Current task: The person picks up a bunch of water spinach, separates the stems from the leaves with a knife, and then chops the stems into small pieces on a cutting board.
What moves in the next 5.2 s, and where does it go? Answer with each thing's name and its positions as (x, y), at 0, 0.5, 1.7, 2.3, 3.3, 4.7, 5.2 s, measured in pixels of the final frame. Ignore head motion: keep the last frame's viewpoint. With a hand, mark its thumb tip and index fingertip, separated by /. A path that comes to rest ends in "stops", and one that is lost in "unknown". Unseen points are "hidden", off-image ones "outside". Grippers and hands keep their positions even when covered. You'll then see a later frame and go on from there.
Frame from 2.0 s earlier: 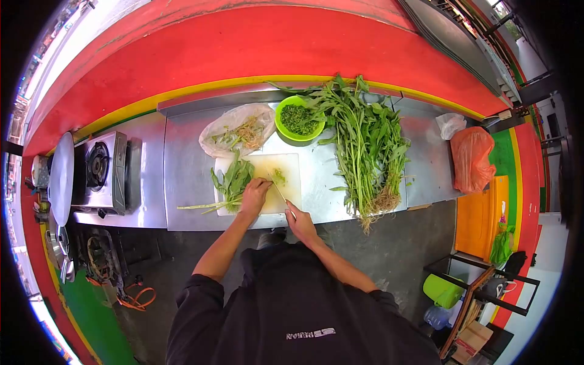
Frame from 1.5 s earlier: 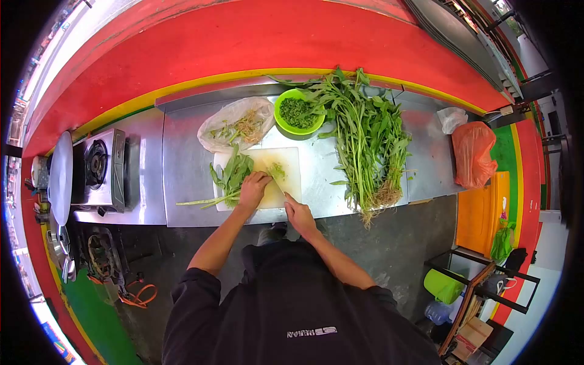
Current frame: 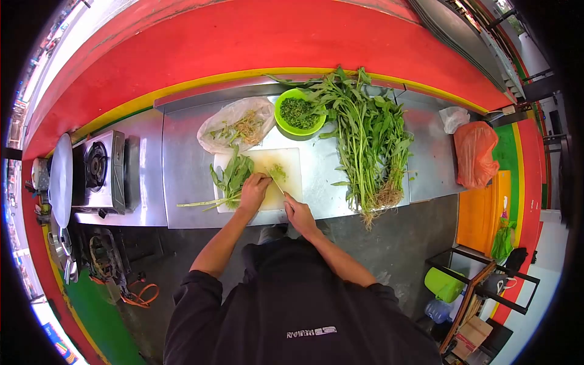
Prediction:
kitchen knife: (279, 188) (280, 190) (279, 188) (279, 189) (279, 185) (291, 199) (282, 200)
right hand: (285, 201)/(285, 190) (285, 202)/(285, 191) (283, 201)/(284, 190) (284, 201)/(284, 191) (289, 204)/(290, 193) (299, 216)/(301, 205) (292, 217)/(292, 207)

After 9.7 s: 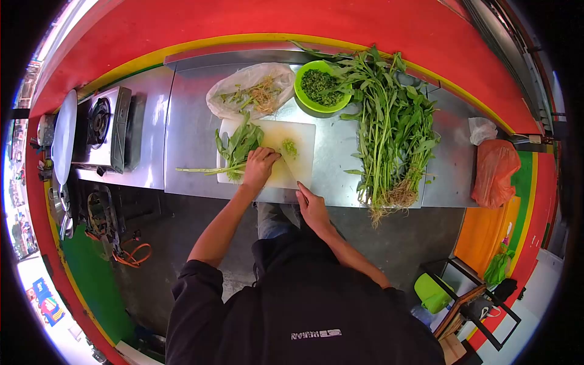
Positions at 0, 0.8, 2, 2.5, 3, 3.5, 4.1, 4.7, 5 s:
right hand: (297, 191)/(298, 181) (301, 190)/(301, 181) (300, 205)/(303, 196) (299, 202)/(301, 194) (298, 198)/(300, 188) (295, 193)/(297, 184) (295, 192)/(296, 182) (292, 188)/(295, 177) (297, 193)/(300, 183)

